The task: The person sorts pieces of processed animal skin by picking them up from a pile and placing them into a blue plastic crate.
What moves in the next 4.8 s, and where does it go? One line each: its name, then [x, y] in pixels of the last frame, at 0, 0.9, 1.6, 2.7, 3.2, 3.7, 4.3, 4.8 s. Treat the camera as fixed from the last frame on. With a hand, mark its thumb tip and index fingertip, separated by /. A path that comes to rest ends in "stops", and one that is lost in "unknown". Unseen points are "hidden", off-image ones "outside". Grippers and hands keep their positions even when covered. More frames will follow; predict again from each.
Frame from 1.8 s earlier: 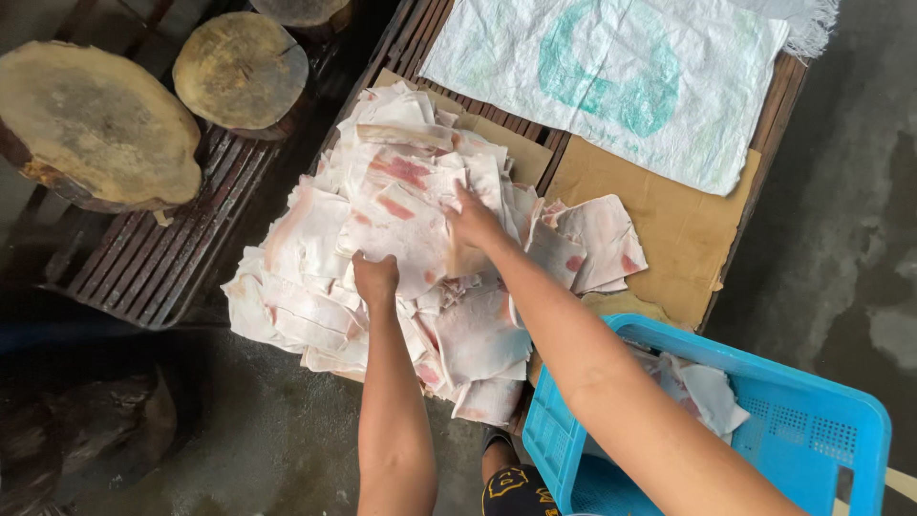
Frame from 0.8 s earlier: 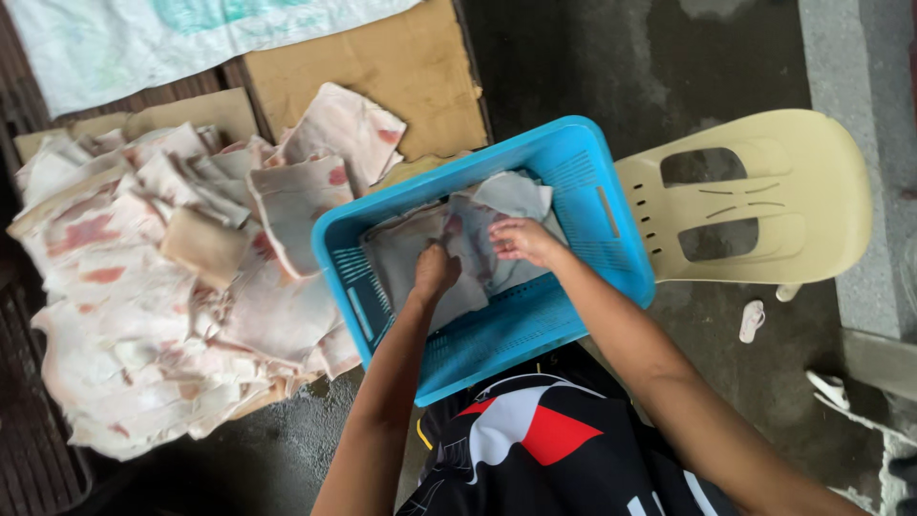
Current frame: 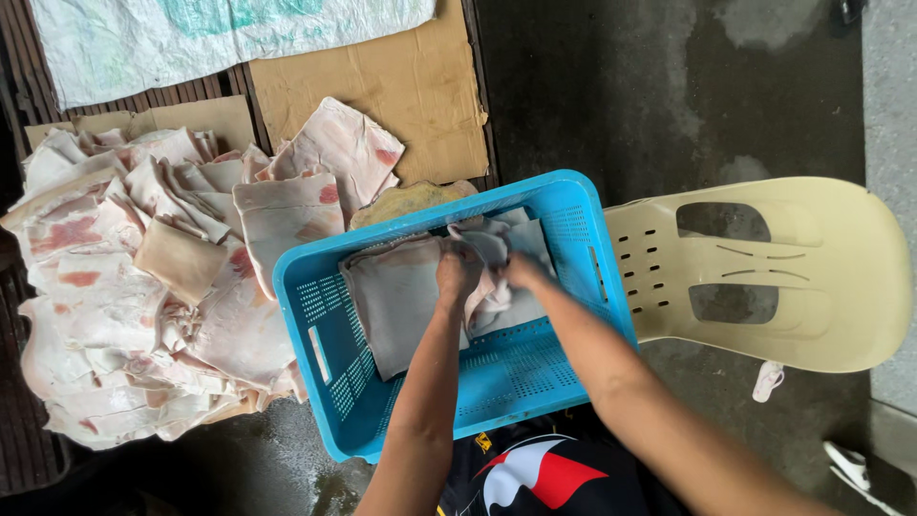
crumpled bunch of pink skin pieces: [490, 265] [511, 282] [263, 285] [226, 293] [226, 293] [226, 293] [226, 293] hidden
white skin sheet with tan edge: [398, 304] [398, 304] [398, 304] [398, 304] [398, 304] [429, 312] [428, 293] [177, 248]
left hand: [475, 248]/[468, 244] [480, 304]/[504, 279] [135, 367]/[121, 307] [376, 310]/[386, 289] [382, 324]/[387, 308] [390, 338]/[388, 315] [325, 315]/[354, 303] [10, 335]/[20, 332]
right hand: [492, 269]/[505, 267] [524, 269]/[504, 271] [253, 321]/[250, 286] [441, 288]/[446, 288] [449, 306]/[465, 294] [435, 313]/[456, 298] [395, 351]/[401, 314] [174, 295]/[160, 243]

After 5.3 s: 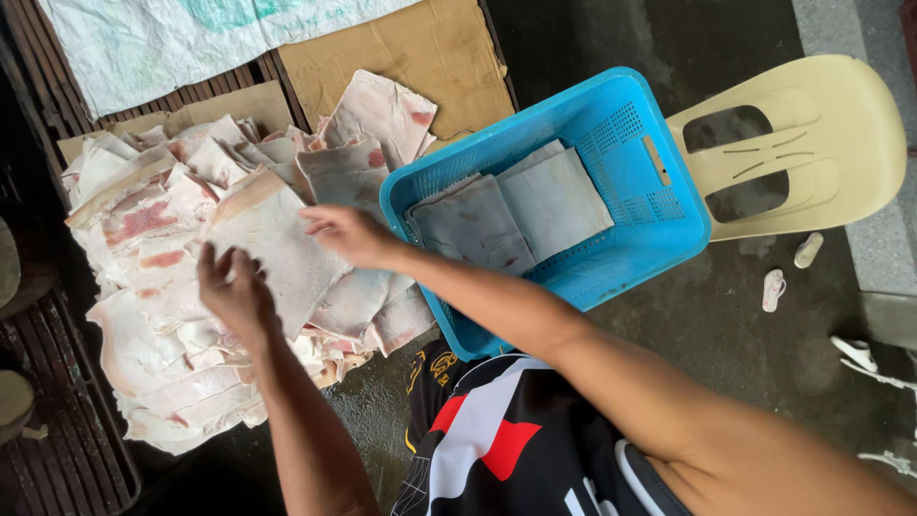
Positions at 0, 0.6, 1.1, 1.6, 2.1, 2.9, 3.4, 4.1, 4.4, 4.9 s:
skin sheet with small red marks: [473, 229] [486, 246] [499, 248] [534, 177] [371, 200] [193, 286] stops
skin sheet with large red patch: hidden hidden hidden [487, 253] [487, 253] [487, 253] [487, 253] [482, 241] [487, 239] [544, 184]
left hand: [241, 255]/[212, 243] [480, 245]/[473, 244] [460, 216]/[459, 222] [456, 181]/[491, 176] [296, 261]/[285, 240] [152, 302]/[119, 298] [457, 182]/[459, 173] [459, 229]/[469, 242] [469, 222]/[459, 219] [516, 202]/[511, 189]
right hand: [316, 237]/[298, 212] [511, 231]/[520, 211] [509, 222]/[514, 214] [568, 161]/[554, 164] [407, 186]/[390, 167] [249, 262]/[231, 260] [511, 189]/[505, 187] [493, 239]/[510, 215] [509, 221]/[509, 223] [594, 155]/[571, 146]

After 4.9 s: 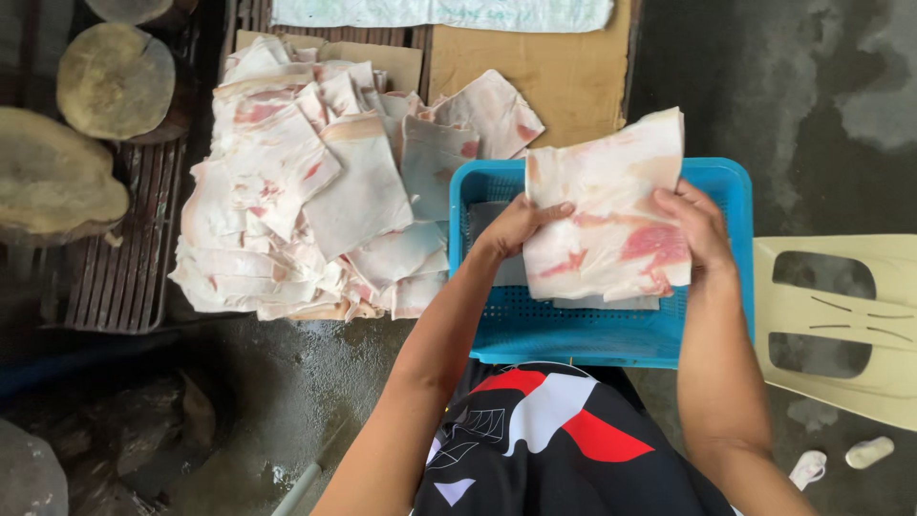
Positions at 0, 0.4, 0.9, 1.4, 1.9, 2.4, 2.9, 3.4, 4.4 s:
skin sheet with large red patch: [605, 212] [479, 179] [284, 181] [286, 186] [286, 186] [286, 186] [286, 186] hidden hidden
long white skin sheet: [494, 244] [494, 244] [494, 244] [494, 244] [532, 241] [544, 238] [646, 214] [385, 107] [365, 165]
left hand: [570, 208]/[572, 199] [425, 180]/[430, 179] [234, 195]/[192, 190] [306, 161]/[295, 152] [528, 183]/[528, 175] [514, 204]/[515, 198] [576, 184]/[592, 202] [307, 99]/[285, 83] [537, 215]/[539, 221]
right hand: [658, 197]/[643, 182] [525, 173]/[511, 155] [305, 156]/[314, 125] [413, 161]/[402, 159] [557, 244]/[562, 246] [562, 241]/[558, 237] [671, 222]/[652, 191] [453, 92]/[448, 82] [616, 196]/[613, 192]

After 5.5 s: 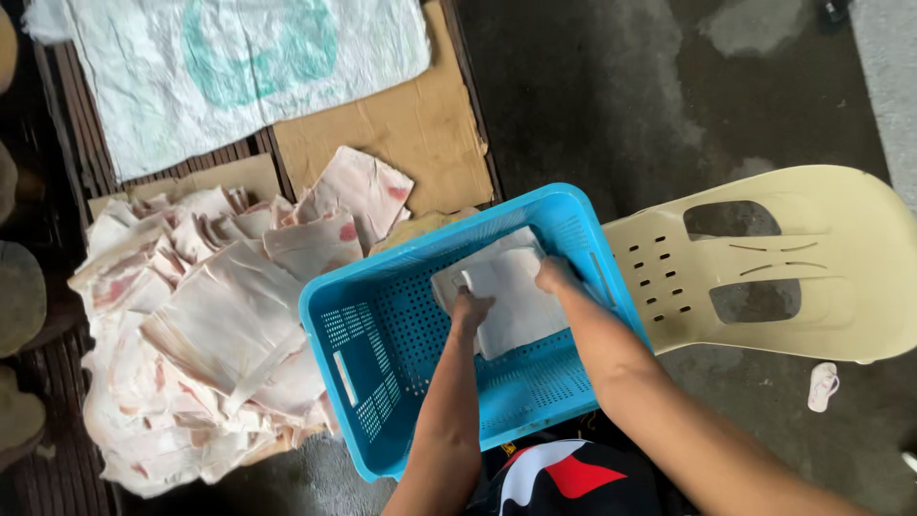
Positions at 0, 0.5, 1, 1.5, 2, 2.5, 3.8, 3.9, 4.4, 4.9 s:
pale rectangular skin sheet: [516, 298] [515, 276] [450, 252] [209, 310] [214, 335] [214, 335] [214, 335] [214, 335] [214, 335] hidden
pale skin sheet with brown spot: hidden [502, 339] [502, 339] [502, 339] [502, 339] [502, 339] [471, 314] [445, 322] [243, 336] [200, 341]
left hand: [489, 299]/[475, 293] [466, 290]/[466, 278] [346, 300]/[346, 279] [87, 422]/[77, 398] [182, 392]/[164, 370] [440, 325]/[449, 313] [438, 314]/[422, 282] [409, 321]/[395, 287] [173, 365]/[150, 340] [184, 381]/[159, 368]
right hand: [539, 276]/[543, 274] [548, 258]/[563, 248] [457, 258]/[466, 247] [191, 320]/[178, 304] [222, 383]/[211, 373] [546, 283]/[550, 281] [531, 265]/[511, 259] [505, 272]/[491, 255] [267, 308]/[260, 291] [223, 333]/[227, 292]

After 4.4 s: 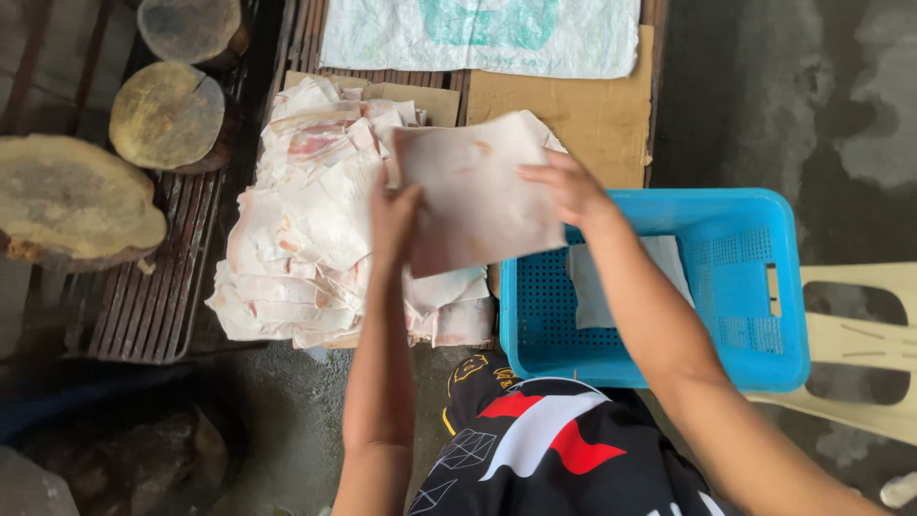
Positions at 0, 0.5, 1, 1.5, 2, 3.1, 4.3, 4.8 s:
blue plastic crate: [652, 290] [652, 290] [652, 290] [652, 290] [652, 290] [652, 290] [652, 290] [638, 315]
pale skin sheet with brown spot: [477, 193] [367, 199] [354, 197] [354, 197] [354, 197] [354, 197] hidden hidden
smooth white skin sheet: [628, 281] [628, 281] [628, 281] [628, 281] [622, 269] [595, 222] [367, 208] [367, 208]
left hand: [416, 190]/[386, 164] [356, 224]/[331, 205] [501, 173]/[497, 154] [610, 234]/[608, 241] [593, 263]/[581, 270] [535, 214]/[528, 186] [475, 218]/[461, 205] [532, 275]/[499, 235]
right hand: [525, 174]/[514, 159] [408, 197]/[420, 164] [586, 168]/[567, 166] [668, 252]/[670, 248] [654, 257]/[670, 255] [655, 197]/[644, 184] [561, 197]/[564, 165] [752, 297]/[775, 279]

